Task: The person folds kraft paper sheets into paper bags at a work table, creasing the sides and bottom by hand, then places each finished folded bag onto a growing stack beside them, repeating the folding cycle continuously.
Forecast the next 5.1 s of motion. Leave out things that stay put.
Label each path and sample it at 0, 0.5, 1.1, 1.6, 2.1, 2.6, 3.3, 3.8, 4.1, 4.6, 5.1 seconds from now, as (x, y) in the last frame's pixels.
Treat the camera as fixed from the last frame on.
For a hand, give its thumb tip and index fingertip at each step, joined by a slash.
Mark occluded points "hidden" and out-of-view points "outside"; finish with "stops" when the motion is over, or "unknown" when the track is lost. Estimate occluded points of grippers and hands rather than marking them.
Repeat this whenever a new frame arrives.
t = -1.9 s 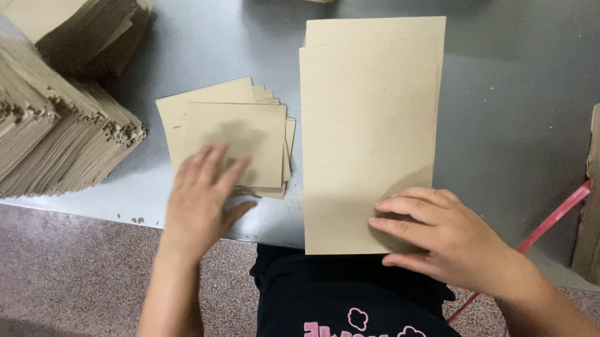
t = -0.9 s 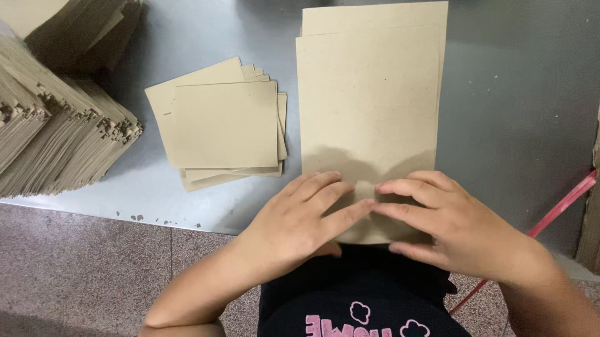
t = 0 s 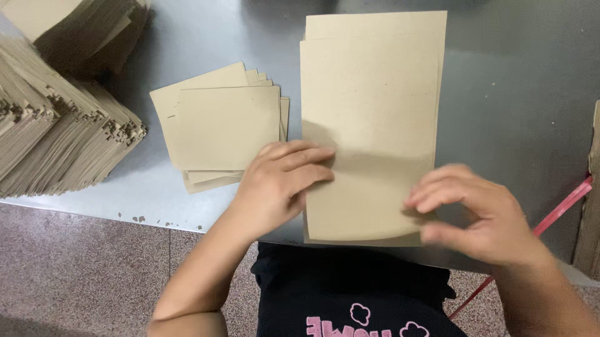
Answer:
kraft paper sheet: (369, 142) (369, 97) (371, 94) (370, 94) (372, 91) (229, 133) (225, 134) (225, 134) (225, 134) (225, 134) hidden
kraft paper sheet: hidden (357, 196) (357, 196) (357, 196) (357, 196) (373, 123) (369, 122) (360, 118) (362, 117) (362, 118) (239, 132)
left hand: (309, 189)/(328, 168) (329, 127)/(296, 69) (342, 148)/(317, 97) (347, 168)/(367, 128) (329, 156)/(354, 124) (216, 175)/(227, 164) (318, 148)/(293, 99) (316, 142)/(318, 123) (325, 141)/(321, 118) (321, 174)/(296, 116) (213, 178)/(205, 149)
right hand: (419, 215)/(419, 207) (418, 133)/(444, 83) (372, 156)/(374, 138) (411, 208)/(411, 184) (384, 234)/(380, 215) (387, 228)/(387, 217) (415, 151)/(460, 98) (408, 138)/(443, 96) (409, 136)/(435, 99) (400, 194)/(404, 168) (378, 234)/(375, 212)

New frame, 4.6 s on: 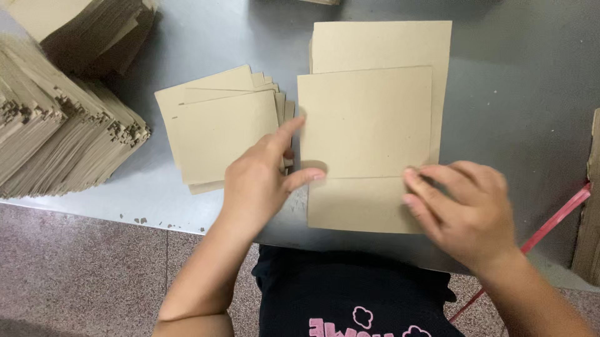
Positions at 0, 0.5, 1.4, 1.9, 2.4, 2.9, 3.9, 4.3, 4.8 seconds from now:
kraft paper sheet: (366, 124) (242, 135) (235, 141) (235, 141) (235, 141) (235, 141) hidden hidden hidden
kraft paper sheet: (366, 203) (366, 203) (376, 168) (368, 137) (364, 132) (365, 132) (239, 144) stops
kraft paper sheet: hidden hidden (380, 53) (380, 53) (380, 53) (380, 53) (380, 53) (375, 124) (368, 156)
left hand: (323, 178)/(299, 120) (215, 180)/(207, 151) (327, 185)/(333, 171) (330, 167)/(327, 136) (327, 165)/(327, 150) (330, 184)/(310, 131) (307, 211)/(302, 187) (331, 222)/(340, 208) (323, 187)/(328, 174)
right hand: (401, 199)/(405, 173) (380, 238)/(377, 216) (426, 236)/(409, 169) (399, 170)/(467, 107) (395, 162)/(442, 117) (395, 205)/(392, 185) (386, 235)/(384, 220) (388, 237)/(382, 215) (414, 206)/(410, 182)

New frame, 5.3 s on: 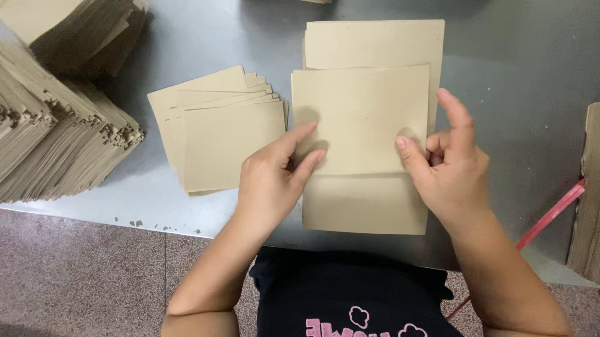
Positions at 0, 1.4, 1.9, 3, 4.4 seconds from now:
kraft paper sheet: (361, 121) (243, 137) (231, 148) stops
kraft paper sheet: (373, 44) (373, 44) (372, 125) (369, 122) (319, 118)
left hand: (320, 155)/(310, 128) (236, 184)/(247, 169) (335, 243)/(344, 211) (321, 146)/(314, 115) (302, 178)/(317, 156)
right hand: (400, 142)/(443, 96) (372, 242)/(364, 213) (377, 240)/(366, 210) (417, 153)/(466, 104) (376, 241)/(374, 221)

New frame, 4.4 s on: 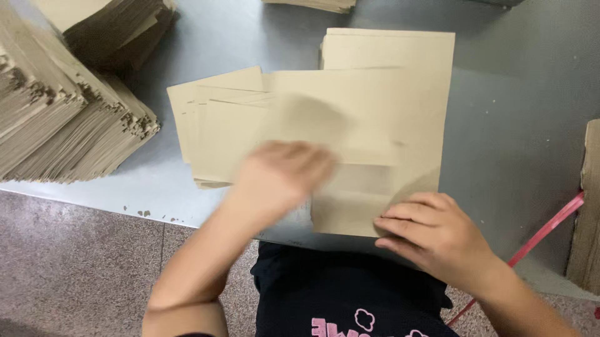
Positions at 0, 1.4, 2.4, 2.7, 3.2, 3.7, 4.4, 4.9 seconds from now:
kraft paper sheet: (333, 117) (236, 130) (236, 130) (236, 130) (236, 130) hidden hidden hidden
kraft paper sheet: (394, 150) (381, 133) (371, 110) (371, 107) (374, 107) (280, 105) (238, 142) (238, 142)
kraft paper sheet: hidden hidden (369, 205) (369, 205) (369, 205) (369, 205) (372, 147) (371, 147)
left hand: (309, 178)/(326, 157) (331, 218)/(353, 198) (328, 121)/(326, 115) (337, 129)/(326, 112) (329, 162)/(327, 112) (260, 163)/(268, 141) (346, 257)/(354, 242) (334, 258)/(339, 243)
right hand: (379, 244)/(378, 223) (379, 243)/(375, 226) (412, 136)/(447, 93) (410, 135)/(422, 107) (419, 200)/(435, 167) (379, 262)/(367, 221) (384, 253)/(375, 228) (387, 259)/(375, 232)

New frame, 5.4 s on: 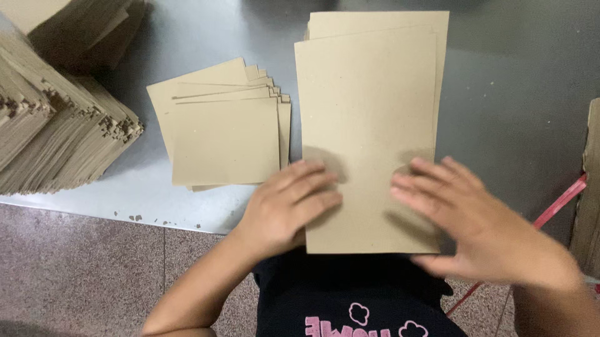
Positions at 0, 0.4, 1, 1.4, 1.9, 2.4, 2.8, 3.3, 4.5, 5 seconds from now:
kraft paper sheet: (368, 144) (366, 154) (363, 105) (363, 104) (366, 105) (410, 101) (381, 140) (384, 166) (368, 258) (223, 136)
kraft paper sheet: hidden hidden (370, 200) (370, 200) (370, 200) (370, 200) (370, 200) (370, 200) (370, 200) (368, 143)
left hand: (328, 214)/(338, 195) (322, 191)/(338, 174) (322, 126)/(316, 108) (333, 142)/(308, 109) (333, 152)/(345, 104) (323, 134)/(316, 89) (342, 153)/(327, 114) (337, 168)/(274, 108) (354, 251)/(344, 250) (194, 177)/(210, 148)
right hand: (415, 258)/(391, 186) (424, 228)/(407, 179) (415, 129)/(457, 78) (407, 129)/(431, 93) (418, 176)/(422, 156) (482, 137)/(524, 59) (460, 139)/(442, 105) (465, 173)/(492, 162) (375, 228)/(398, 219) (369, 253)/(356, 207)

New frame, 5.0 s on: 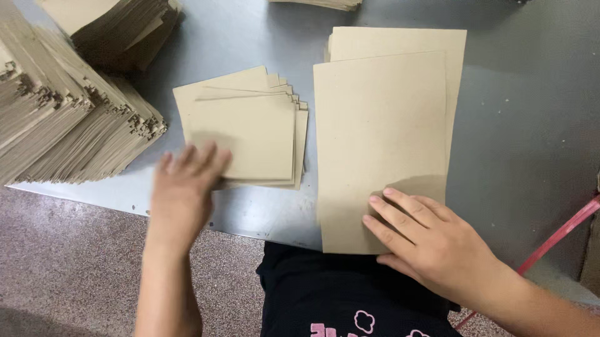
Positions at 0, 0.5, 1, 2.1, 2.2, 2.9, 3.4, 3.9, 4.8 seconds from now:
kraft paper sheet: (382, 153) (392, 142) (396, 154) (383, 128) (384, 127) (244, 129) (238, 134) stops
kraft paper sheet: hidden hidden hidden (373, 225) (373, 225) (374, 152) (394, 130) (394, 130) (379, 140)
left hand: (208, 177)/(226, 150) (345, 250)/(357, 229) (324, 214)/(342, 201) (350, 178)/(329, 120) (341, 174)/(319, 112) (238, 167)/(241, 157) (342, 236)/(358, 216) (348, 240)/(357, 212) (324, 185)/(341, 164)
right hand: (377, 262)/(366, 215) (376, 251)/(372, 224) (408, 272)/(401, 245) (367, 208)/(373, 176) (401, 206)/(406, 177) (397, 242)/(387, 219) (386, 237)/(388, 206) (393, 243)/(393, 213) (431, 211)/(451, 149)

